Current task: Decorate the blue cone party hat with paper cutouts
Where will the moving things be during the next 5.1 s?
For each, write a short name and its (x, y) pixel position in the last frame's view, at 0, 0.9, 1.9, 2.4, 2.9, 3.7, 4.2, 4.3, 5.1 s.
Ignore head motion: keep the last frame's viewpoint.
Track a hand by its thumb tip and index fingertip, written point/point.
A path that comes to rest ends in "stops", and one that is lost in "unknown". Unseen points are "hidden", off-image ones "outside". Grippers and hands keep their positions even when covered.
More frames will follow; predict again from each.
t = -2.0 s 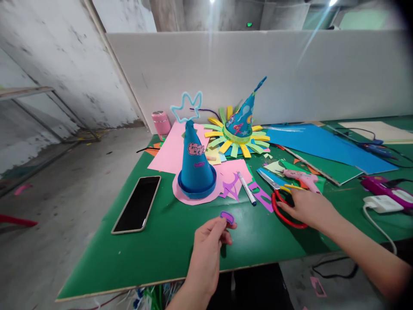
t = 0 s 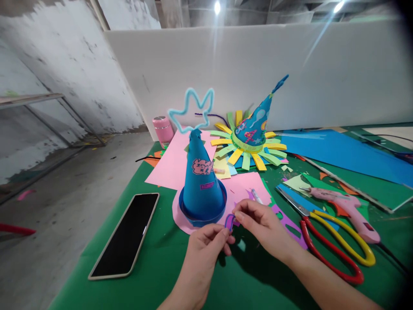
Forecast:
small purple paper cutout: (230, 222) (228, 231) (229, 229) (228, 228) (227, 229) (209, 217) (202, 217) (199, 215) (200, 214)
pink hot glue gun: (345, 207) (345, 207) (363, 179) (374, 162) (312, 168) (263, 205) (260, 202) (261, 196) (258, 207)
left hand: (230, 230)/(233, 236) (228, 231)/(227, 241) (228, 231)/(226, 241) (229, 231)/(225, 242) (227, 231)/(225, 241) (205, 223)/(207, 227) (198, 221)/(200, 227) (197, 220)/(198, 224) (195, 218)/(198, 223)
right hand: (237, 213)/(236, 220) (294, 189)/(293, 187) unknown

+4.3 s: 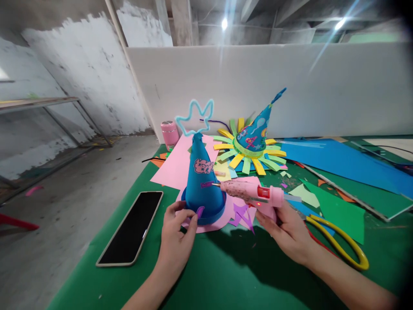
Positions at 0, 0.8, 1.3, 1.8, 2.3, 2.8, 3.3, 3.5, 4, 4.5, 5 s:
blue cone party hat with star topper: (201, 183) (205, 182) (208, 181) (217, 181) (224, 180) stops
small purple paper cutout: (200, 212) (200, 210) (203, 214) (220, 227) hidden hidden hidden hidden hidden hidden hidden
pink hot glue gun: (256, 195) (252, 204) (247, 206) (255, 206) (269, 206) (271, 206) (274, 209) (273, 210) (268, 206) (261, 211) (268, 209)
left hand: (197, 215)/(198, 220) (196, 214)/(198, 219) (199, 217)/(201, 224) (212, 230)/(218, 236) (224, 230)/(230, 234) (217, 222)/(222, 228) (220, 225)/(226, 232) stops
right hand: (259, 216)/(252, 201) (252, 222)/(244, 201) (250, 225)/(246, 209) (257, 225)/(255, 218) (267, 227)/(265, 210) (267, 228)/(266, 215) (269, 232)/(266, 216) (268, 233)/(266, 219) (265, 227)/(263, 214) (262, 232)/(259, 215) (267, 231)/(263, 216)

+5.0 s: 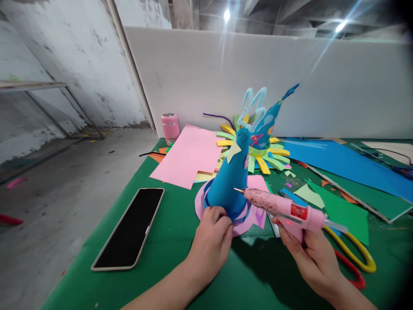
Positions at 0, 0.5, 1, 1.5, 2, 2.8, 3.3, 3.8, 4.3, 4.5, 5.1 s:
small purple paper cutout: hidden hidden hidden hidden hidden (233, 215) (232, 198) (231, 190) stops
pink hot glue gun: (289, 212) (287, 213) (285, 214) (282, 213) (296, 207) (335, 193) (339, 202) stops
left hand: (229, 225)/(234, 233) (229, 224)/(234, 230) (228, 222)/(232, 228) (226, 222)/(232, 228) (228, 222)/(233, 229) (226, 217)/(230, 227) (225, 200)/(228, 208) (224, 191)/(226, 198) (226, 190)/(226, 197) (225, 187)/(223, 195) (221, 188)/(220, 191)
right hand: (280, 234)/(276, 217) (280, 235)/(276, 219) (280, 236)/(276, 221) (277, 234)/(272, 220) (285, 228)/(281, 212) (334, 198)/(338, 204) (296, 200)/(295, 192) (241, 183)/(247, 158) (236, 185)/(244, 160) stops

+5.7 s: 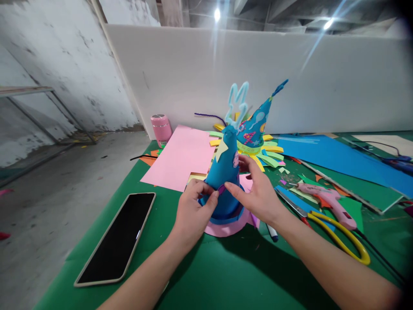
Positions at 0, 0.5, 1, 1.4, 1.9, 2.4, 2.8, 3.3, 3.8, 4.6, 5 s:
blue cone party hat with star topper: (223, 177) (223, 178) (224, 178) (223, 178) (223, 178) (224, 178) (221, 177) (220, 177) (220, 180) (210, 182) (211, 179)
left hand: (216, 192)/(215, 200) (217, 193)/(206, 185) (219, 191)/(209, 178) (217, 195)/(208, 178) (213, 192)/(208, 179) (217, 191)/(208, 180) (214, 191)/(206, 181) (214, 193)/(201, 176) (218, 196)/(206, 184) (213, 199)/(197, 197) (212, 199)/(200, 198)
right hand: (227, 184)/(235, 156) (226, 184)/(236, 154) (225, 185)/(236, 155) (227, 186)/(236, 154) (230, 187)/(236, 154) (225, 185)/(236, 155) (234, 179)/(238, 153) (228, 186)/(237, 155) (229, 187)/(232, 155) (227, 181)/(210, 152) (221, 164)/(206, 151)

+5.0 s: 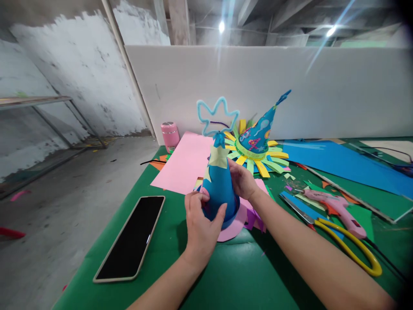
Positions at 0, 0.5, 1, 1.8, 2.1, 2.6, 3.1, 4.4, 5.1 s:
small pink paper rectangle: hidden hidden hidden hidden hidden hidden hidden (257, 193) (247, 196)
left hand: (220, 203)/(210, 202) (211, 207)/(209, 221) (279, 268)/(282, 268) (310, 298)/(302, 309) (237, 241)/(228, 257) (206, 198)/(201, 208) (252, 233)/(249, 236) (246, 234)/(240, 239) (254, 231)/(253, 218)
right hand: (228, 170)/(214, 157) (292, 177)/(291, 167) (289, 275)/(282, 263) (322, 309)/outside (287, 227)/(284, 222) (239, 208)/(235, 184) (263, 240)/(254, 231) (302, 202)/(294, 197) (253, 186)/(250, 183)

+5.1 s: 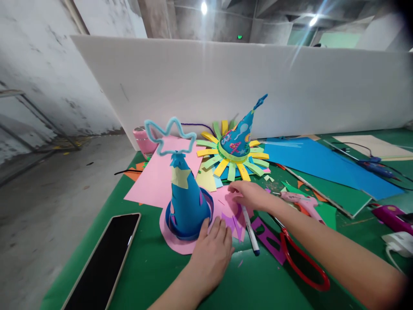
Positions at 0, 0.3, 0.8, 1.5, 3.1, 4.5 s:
small pink paper rectangle: (227, 205) (227, 206) (235, 201) (257, 167) (227, 259) (245, 126)
left hand: (232, 245)/(232, 230) (231, 247)/(231, 232) (230, 248)/(231, 232) (236, 249)/(235, 231) (223, 247)/(221, 259) (232, 161)/(232, 197)
right hand: (233, 196)/(230, 193) (228, 199)/(226, 195) (230, 192)/(230, 191) (269, 155)/(266, 154) (313, 240)/(311, 231) unknown

